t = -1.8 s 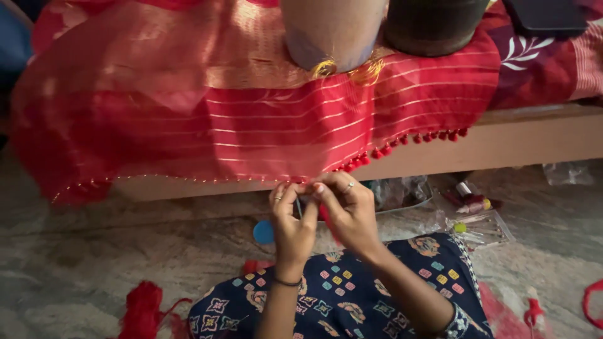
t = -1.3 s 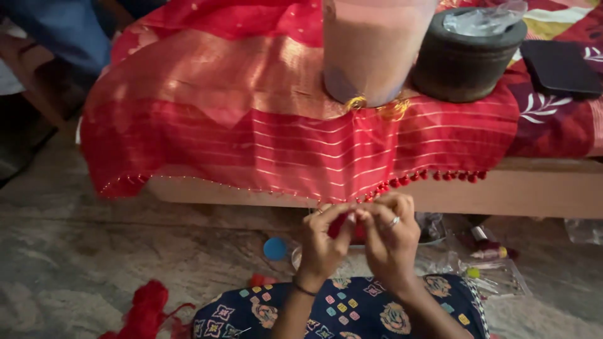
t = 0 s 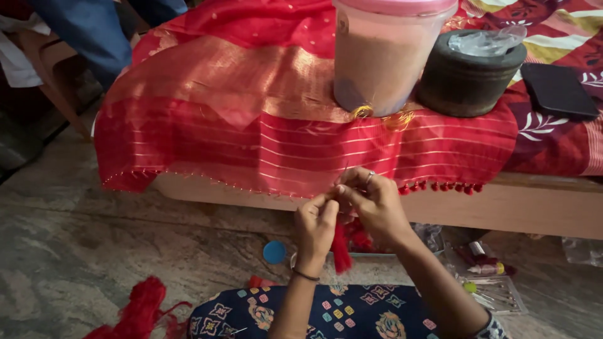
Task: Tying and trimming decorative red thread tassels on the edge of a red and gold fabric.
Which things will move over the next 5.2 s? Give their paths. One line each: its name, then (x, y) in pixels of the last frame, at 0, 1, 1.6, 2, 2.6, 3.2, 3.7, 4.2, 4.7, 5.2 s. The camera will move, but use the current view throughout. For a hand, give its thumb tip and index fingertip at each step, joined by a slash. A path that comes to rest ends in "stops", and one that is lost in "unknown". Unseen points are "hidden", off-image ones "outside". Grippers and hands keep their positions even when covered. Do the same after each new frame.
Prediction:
red thread tassel bundle: (340, 247) (357, 159) (371, 151) (350, 261) (343, 227) (342, 226) (346, 232) (337, 229) (343, 236) (341, 228)
left hand: (333, 199)/(345, 193) (341, 213)/(354, 217) (342, 219)/(340, 197) (341, 216)/(335, 217) (337, 219)/(329, 225) (342, 230)/(333, 235) (339, 211)/(349, 209) (337, 209)/(349, 209) (339, 206)/(350, 205) (338, 209)/(347, 210)
right hand: (339, 189)/(338, 191) (382, 72)/(384, 68) (418, 63)/(421, 60) outside (346, 210)/(343, 213) (355, 211)/(352, 213) (346, 220)/(339, 220) (356, 226)/(362, 214) (352, 217)/(353, 209) (382, 335)/(387, 325)

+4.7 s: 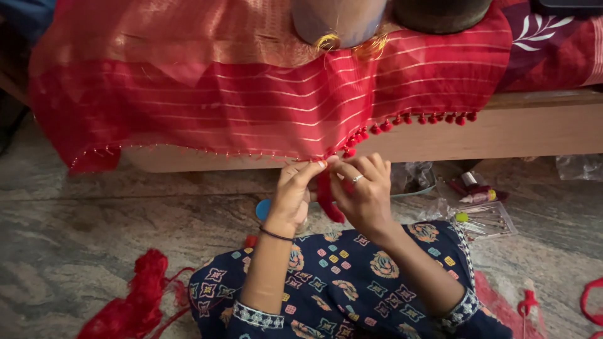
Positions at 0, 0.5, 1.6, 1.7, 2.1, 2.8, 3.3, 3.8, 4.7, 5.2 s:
dark brown comb: hidden hidden (353, 240) (344, 241) (336, 232) (396, 184) (340, 164) (334, 176) (390, 162) (390, 189)
right hand: (333, 175)/(333, 166) (380, 284)/(384, 274) (373, 261)/(364, 252) (370, 262)/(370, 260) (342, 233)/(344, 232) (394, 193)/(391, 188) (331, 170)/(330, 159) (332, 181)/(328, 171) (348, 183)/(332, 166) (354, 168)/(348, 173)

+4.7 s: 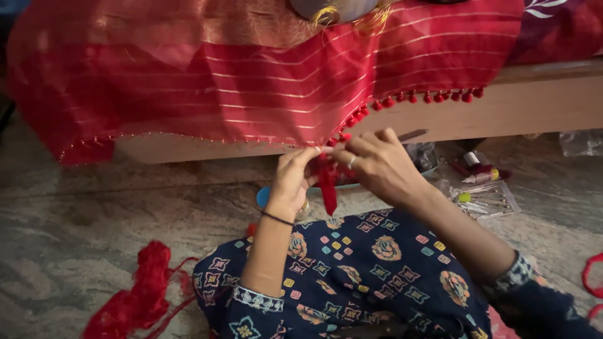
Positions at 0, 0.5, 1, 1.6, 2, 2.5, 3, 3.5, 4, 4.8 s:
red thread tassel bundle: (327, 185) (333, 173) (330, 187) (326, 186) (320, 178) (309, 183) (317, 181) (318, 181) (328, 173) (320, 180)
dark brown comb: (396, 141) (395, 171) (399, 189) (398, 289) stops
left hand: (314, 149)/(327, 149) (327, 153)/(335, 153) (318, 152)/(330, 155) (319, 171)/(321, 166) (321, 163)/(331, 161) (309, 162)/(315, 162) (313, 156)/(320, 156) (311, 159)/(320, 156) (319, 164)/(320, 161) (313, 159)/(319, 158)
right hand: (349, 168)/(333, 152) (355, 153)/(349, 159) (360, 185)/(357, 184) (321, 155)/(316, 161) (324, 176)/(318, 182) unknown

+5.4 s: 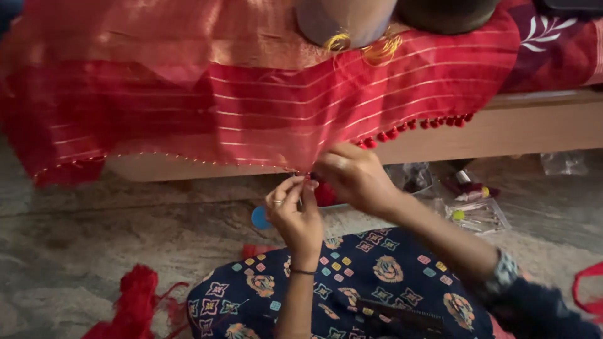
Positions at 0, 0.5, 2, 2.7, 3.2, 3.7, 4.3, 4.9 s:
red thread tassel bundle: (318, 192) (316, 195) (329, 202) (323, 198) (327, 209) (339, 207) (330, 212) (322, 205)
left hand: (310, 187)/(313, 183) (308, 187)/(309, 184) (322, 178)/(322, 180) (317, 189)/(314, 174) (320, 181)/(323, 179) (329, 182)/(325, 184) (318, 178)/(318, 181) (308, 179)/(309, 184)
right hand: (320, 176)/(315, 169) (333, 202)/(320, 186) (334, 167)/(334, 165) (324, 170)/(318, 172) (332, 188)/(330, 185) (341, 182)/(337, 173) (347, 183)/(345, 183) (340, 179)/(335, 178)

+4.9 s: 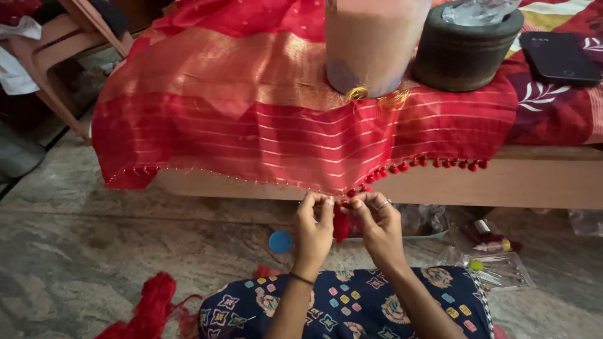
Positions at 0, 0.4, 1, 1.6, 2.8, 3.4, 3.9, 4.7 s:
left hand: (330, 199)/(330, 203) (331, 197)/(333, 202) (341, 196)/(340, 193) (336, 200)/(334, 198) (327, 193)/(327, 193) (329, 190)/(331, 190) (330, 191)/(328, 192) (341, 183)/(343, 202)
right hand: (358, 202)/(354, 202) (353, 204)/(351, 205) (354, 195)/(356, 186) (349, 198)/(348, 191) (348, 205)/(348, 200) (337, 208)/(336, 188) (354, 194)/(354, 194) (358, 182)/(358, 184)

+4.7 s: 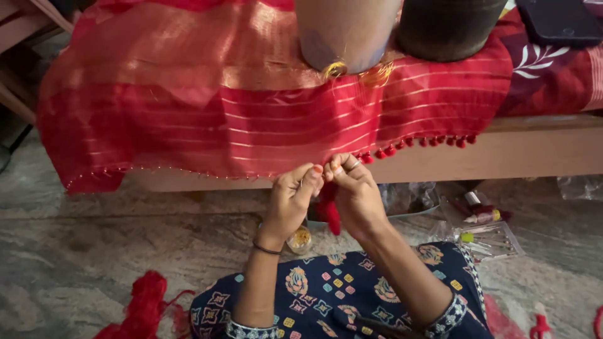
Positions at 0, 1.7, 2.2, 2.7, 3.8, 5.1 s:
red thread tassel bundle: (331, 207) (322, 206) (320, 202) (317, 204) (313, 189) (319, 224)
large metal scissors: hidden hidden hidden (386, 252) (374, 236) (381, 203)
left hand: (315, 168)/(320, 187) (303, 191)/(308, 191) (310, 187)/(312, 187) (297, 183)/(302, 185) (302, 180)/(304, 181) (317, 197)/(328, 195)

